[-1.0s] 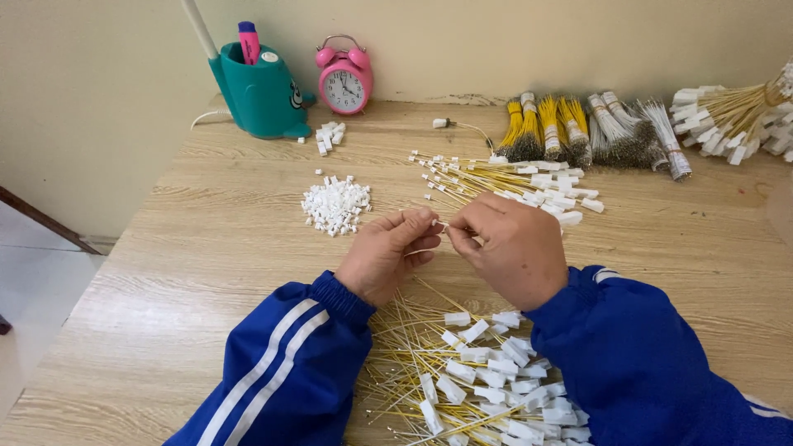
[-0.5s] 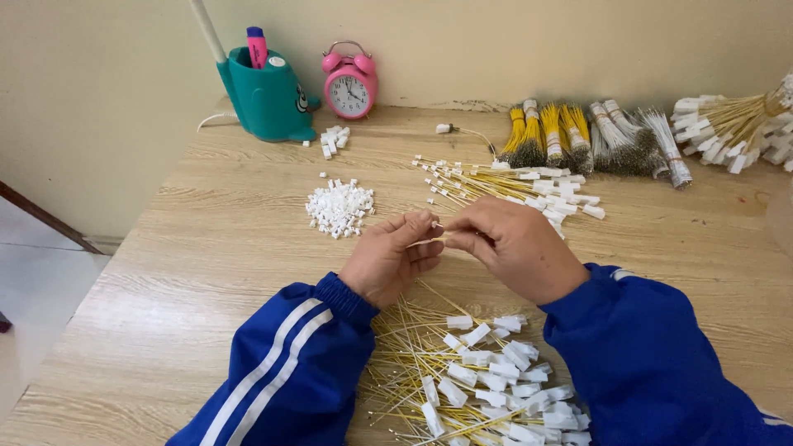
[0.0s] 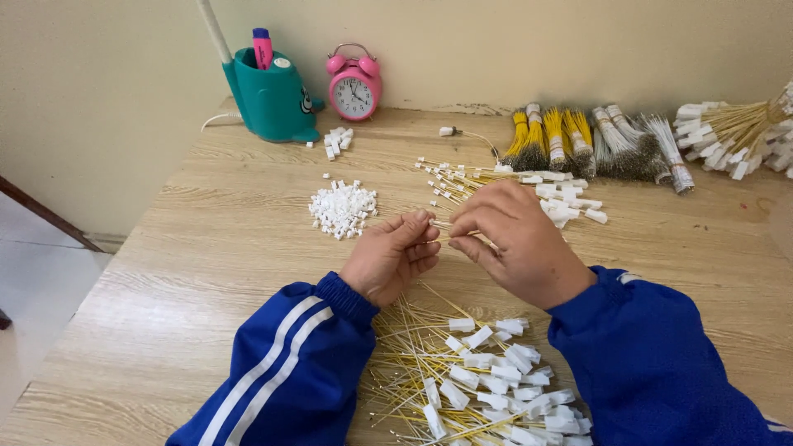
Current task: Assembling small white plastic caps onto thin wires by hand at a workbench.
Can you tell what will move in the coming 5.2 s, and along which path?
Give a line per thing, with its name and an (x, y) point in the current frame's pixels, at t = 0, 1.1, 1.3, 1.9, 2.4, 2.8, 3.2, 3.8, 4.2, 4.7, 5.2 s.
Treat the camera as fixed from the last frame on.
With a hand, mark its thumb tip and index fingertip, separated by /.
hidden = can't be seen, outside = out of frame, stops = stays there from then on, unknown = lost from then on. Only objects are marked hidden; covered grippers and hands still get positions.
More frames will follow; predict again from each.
yellow and white wire pair with white connector: (466, 230) (468, 233) (468, 233) (462, 235) (483, 212) (465, 216) stops
yellow and white wire pair with white connector: (439, 326) (439, 326) (439, 326) (439, 326) (439, 326) (439, 326) (433, 325) (475, 229) (471, 212) (467, 218) (467, 220)
small white plastic cap: (432, 222) (437, 225) (437, 224) (437, 225) (454, 194) (468, 169) stops
left hand: (425, 213)/(433, 220) (429, 213)/(437, 226) (430, 214)/(437, 227) (433, 214)/(437, 226) (413, 208)/(411, 200) (419, 216)/(418, 205) (423, 220)/(425, 208) (408, 207)/(428, 211) (392, 194)/(425, 209) (403, 202)/(417, 206) (406, 203)/(413, 204)
right hand: (450, 237)/(454, 236) (465, 223)/(465, 229) (464, 223)/(466, 231) (459, 224)/(461, 232) (495, 215)/(485, 198) (482, 344)/(481, 314) (448, 326)/(463, 313) (521, 247)/(521, 231) (516, 214)/(519, 210) (506, 220)/(515, 223) (507, 220)/(516, 227)

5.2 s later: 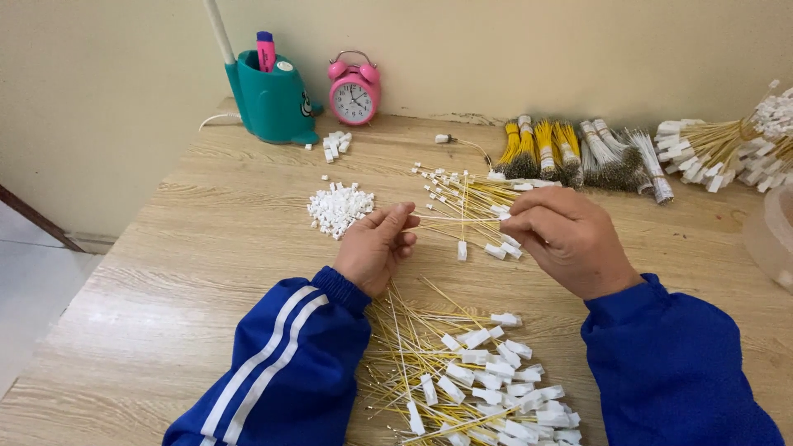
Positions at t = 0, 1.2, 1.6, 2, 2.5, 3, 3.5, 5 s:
yellow and white wire pair with white connector: (466, 221) (452, 224) (434, 221) (432, 224) (430, 223) (429, 223) (434, 212) (450, 207)
left hand: (405, 205)/(411, 206) (400, 212)/(405, 205) (418, 220)/(422, 212) (423, 227)/(423, 214) (375, 213)/(375, 203) (371, 214)/(368, 214) (412, 205)/(413, 201) (424, 206)/(427, 196)
right hand: (503, 221)/(512, 228) (483, 203)/(487, 235) (432, 220)/(428, 225) (437, 228)/(436, 230) (439, 229)/(438, 231) (437, 228)/(436, 231) (442, 219)/(438, 217) (451, 211)/(451, 211)

